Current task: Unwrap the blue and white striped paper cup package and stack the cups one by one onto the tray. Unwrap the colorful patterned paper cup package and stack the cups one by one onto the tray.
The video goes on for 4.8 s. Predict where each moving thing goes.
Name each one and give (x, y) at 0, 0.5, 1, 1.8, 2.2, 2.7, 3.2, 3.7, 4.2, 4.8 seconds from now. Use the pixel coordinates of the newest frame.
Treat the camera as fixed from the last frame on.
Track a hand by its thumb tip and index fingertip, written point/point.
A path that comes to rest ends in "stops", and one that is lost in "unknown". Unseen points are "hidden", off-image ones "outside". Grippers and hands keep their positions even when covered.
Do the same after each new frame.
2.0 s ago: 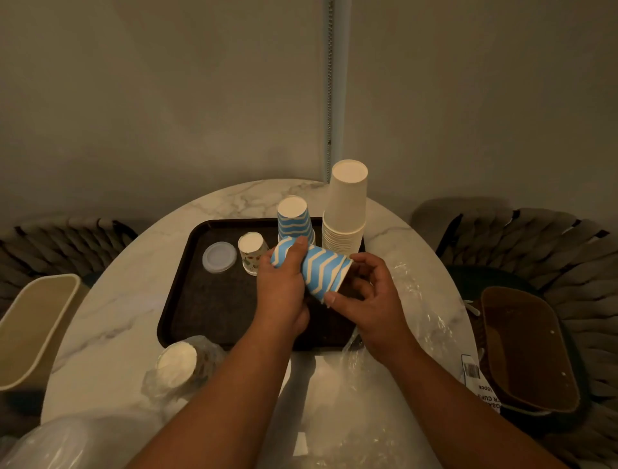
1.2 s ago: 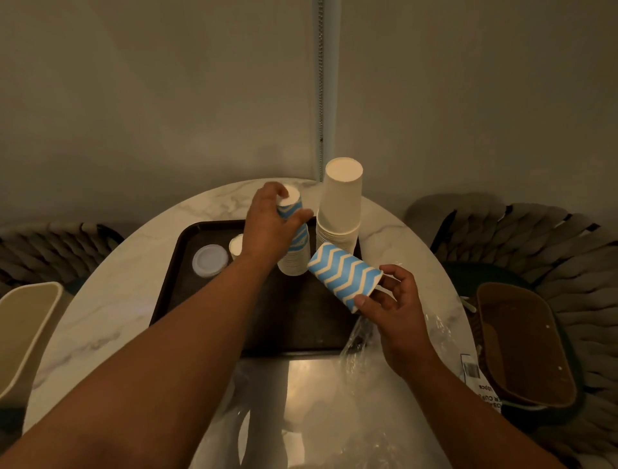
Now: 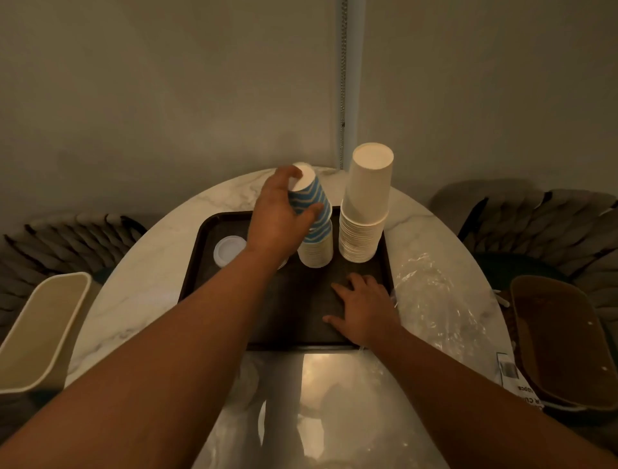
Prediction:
blue and white striped paper cup: (307, 191) (314, 208) stops
stack of colorful patterned paper cups: (245, 382) (245, 382) (245, 382) (212, 399) (279, 392) (240, 421) (78, 463) outside outside (64, 451)
clear plastic cup sleeve: (208, 379) (208, 379) (208, 379) (218, 390) (279, 393) (230, 406) (166, 420) outside outside (117, 445)
left hand: (319, 203)/(301, 174) (316, 208)/(305, 195) (268, 224)/(258, 204) (220, 399)/(217, 328) (269, 416)/(265, 368) (272, 451)/(259, 384) (97, 449)/(152, 358) outside/(117, 367) outside/(102, 334) outside/(159, 345)
right hand: (323, 312)/(333, 278) (322, 314)/(333, 279) (319, 312)/(321, 282) (264, 381)/(260, 346) (306, 395)/(296, 411) (304, 405)/(270, 390) (354, 416)/(347, 432) outside/(129, 465) (275, 399)/(295, 365) (201, 400)/(185, 394)

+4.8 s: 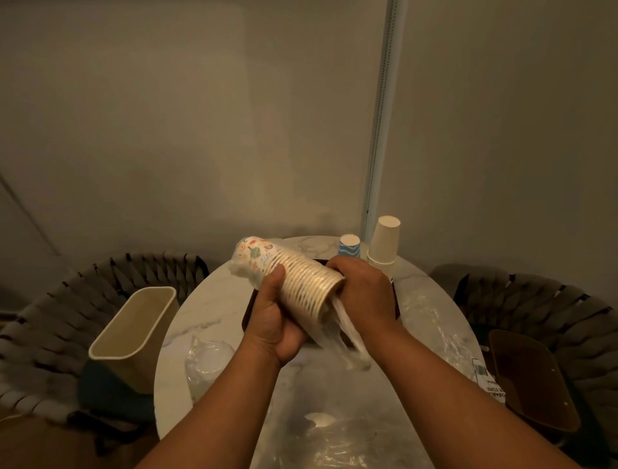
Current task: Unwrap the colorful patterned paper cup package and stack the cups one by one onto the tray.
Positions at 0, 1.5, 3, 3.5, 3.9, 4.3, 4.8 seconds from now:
stack of colorful patterned paper cups: (290, 277) (330, 285) (349, 320) (338, 357) (323, 345) (313, 355) (339, 347)
clear plastic cup sleeve: (297, 288) (305, 278) (332, 314) (335, 343) (322, 333) (315, 292) (337, 249)
left hand: (292, 263)/(306, 264) (240, 233)/(257, 246) (328, 298)/(302, 285) (337, 346)/(328, 323) (315, 320)/(313, 313) (315, 254)/(306, 251) (311, 193)/(304, 208)
right hand: (329, 278)/(324, 274) (349, 290)/(349, 273) (355, 329)/(350, 317) (324, 373)/(325, 367) unknown

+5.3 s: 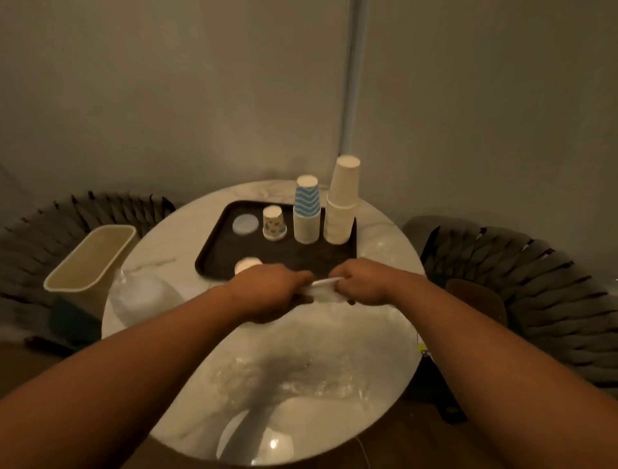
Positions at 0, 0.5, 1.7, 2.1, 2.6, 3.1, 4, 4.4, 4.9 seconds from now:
stack of colorful patterned paper cups: (248, 268) (248, 268) (248, 268) (250, 287) (232, 273) (269, 245) (275, 203) (281, 203) (283, 202)
clear plastic cup sleeve: (324, 288) (312, 373) (297, 375) (273, 381) stops
colorful patterned paper cup: (248, 265) (248, 265) (248, 265) (251, 282) (232, 274) (260, 239) (261, 191) (271, 207) (273, 222)
left hand: (312, 295)/(310, 281) (263, 367)/(282, 353) (275, 379)/(264, 339) (267, 303)/(235, 282) (256, 284)/(254, 282) (280, 255)/(269, 241) (275, 202)/(256, 188) (281, 216)/(265, 201) (276, 229)/(256, 212)
right hand: (338, 286)/(332, 297) (336, 350)/(336, 350) (322, 368)/(329, 337) (287, 325)/(291, 305) (239, 321)/(269, 292) (263, 276)/(281, 251) (274, 242)/(293, 228) (281, 243)/(300, 228) (284, 241)/(302, 227)

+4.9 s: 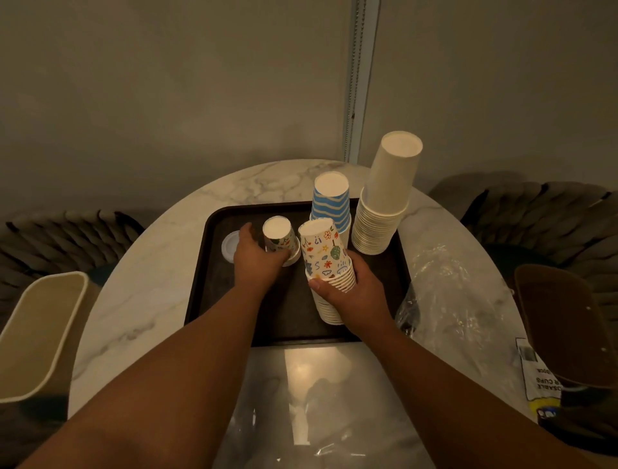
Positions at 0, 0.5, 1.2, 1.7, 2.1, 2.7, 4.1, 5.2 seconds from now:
stack of colorful patterned paper cups: (327, 270) (325, 287) (330, 273) (329, 272) (327, 277) (325, 274) (327, 274) (331, 279)
colorful patterned paper cup: (323, 248) (303, 261) (282, 231) (289, 238) (289, 238) hidden hidden hidden
colorful patterned paper cup: hidden hidden (323, 253) (325, 248) (314, 254) (272, 205) (297, 224) hidden
colorful patterned paper cup: hidden hidden hidden hidden hidden (319, 255) (271, 210) (281, 225)
left hand: (288, 249)/(251, 225) (304, 232)/(286, 223) (297, 229)/(273, 205) (277, 187)/(276, 193) (320, 238)/(302, 225) (285, 201)/(266, 184) (283, 197)/(250, 190) (321, 243)/(301, 224)
right hand: (312, 283)/(333, 251) (294, 301)/(313, 260) (313, 284)/(336, 254) (317, 278)/(328, 260) (302, 300)/(319, 265) (306, 290)/(328, 259) (305, 290)/(325, 264) (320, 290)/(317, 271)

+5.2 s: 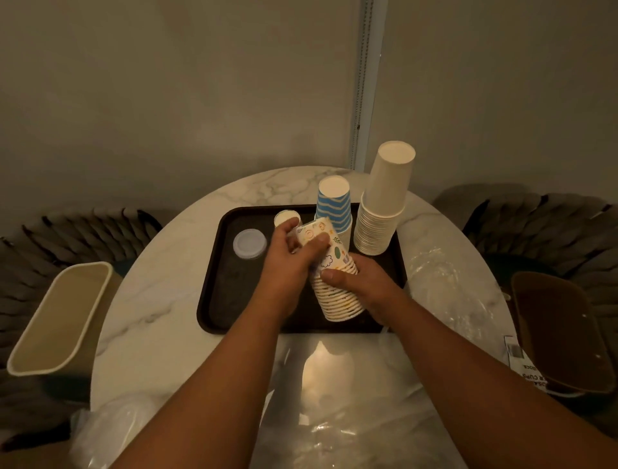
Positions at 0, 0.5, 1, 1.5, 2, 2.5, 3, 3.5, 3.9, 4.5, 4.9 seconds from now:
colorful patterned paper cup: (322, 243) (301, 240) (286, 217) (288, 224) (288, 224) hidden hidden hidden hidden hidden hidden
colorful patterned paper cup: hidden hidden (326, 253) (324, 248) (307, 248) (282, 202) (293, 229) (286, 222) hidden hidden hidden
colorful patterned paper cup: hidden hidden hidden hidden hidden (326, 250) (327, 254) (310, 256) (304, 230) (292, 228) (286, 217)
colorful patterned paper cup: hidden hidden hidden hidden hidden hidden hidden hidden hidden (326, 245) (314, 240)
left hand: (322, 237)/(305, 221) (305, 231)/(285, 217) (298, 219)/(279, 201) (272, 193)/(273, 198) (314, 244)/(292, 225) (294, 204)/(274, 186) (294, 213)/(284, 210) (315, 244)/(306, 233) (317, 221)/(296, 210) (303, 228)/(289, 215) (314, 231)/(293, 215)
right hand: (319, 278)/(319, 264) (308, 293)/(324, 262) (313, 283)/(334, 256) (316, 279)/(334, 252) (309, 287)/(320, 251) (317, 277)/(339, 249) (318, 280)/(340, 252) (304, 297)/(315, 266) (308, 285)/(325, 250) (321, 281)/(344, 247) (316, 280)/(334, 247)

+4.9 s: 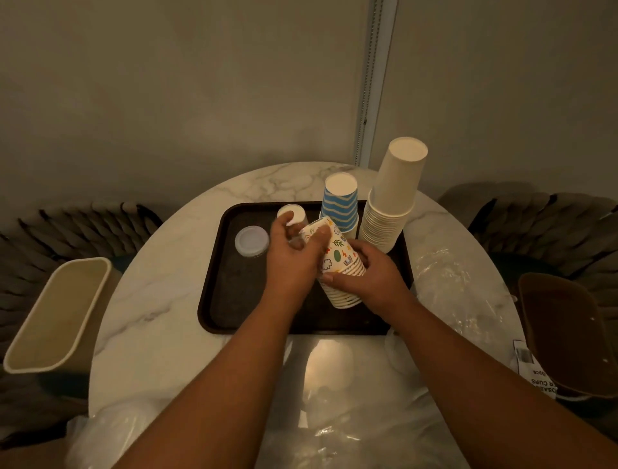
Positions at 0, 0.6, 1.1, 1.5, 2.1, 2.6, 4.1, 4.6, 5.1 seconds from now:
stack of colorful patterned paper cups: (335, 264) (334, 258) (340, 254) (344, 252) (337, 267) (342, 259) (332, 253) (336, 253) (339, 273)
colorful patterned paper cup: (325, 243) (322, 242) (293, 213) (292, 221) (292, 221) hidden hidden hidden hidden
colorful patterned paper cup: hidden hidden (335, 243) (338, 239) (311, 237) (296, 218) (296, 236) hidden hidden
colorful patterned paper cup: hidden hidden hidden hidden hidden (334, 247) (287, 195) (292, 222) (292, 222)
colorful patterned paper cup: hidden hidden hidden hidden hidden hidden (326, 245) (330, 244) (314, 253)
left hand: (320, 230)/(298, 213) (327, 226)/(311, 220) (305, 213)/(292, 199) (294, 206)/(285, 203) (316, 229)/(298, 218) (303, 219)/(288, 203) (302, 195)/(282, 178) (286, 200)/(276, 196) (321, 246)/(301, 236)
right hand: (322, 281)/(340, 246) (313, 279)/(331, 245) (325, 273)/(351, 241) (331, 270)/(357, 237) (319, 280)/(336, 243) (332, 273)/(352, 243) (317, 273)/(338, 241) (320, 274)/(345, 241) (319, 288)/(343, 241)

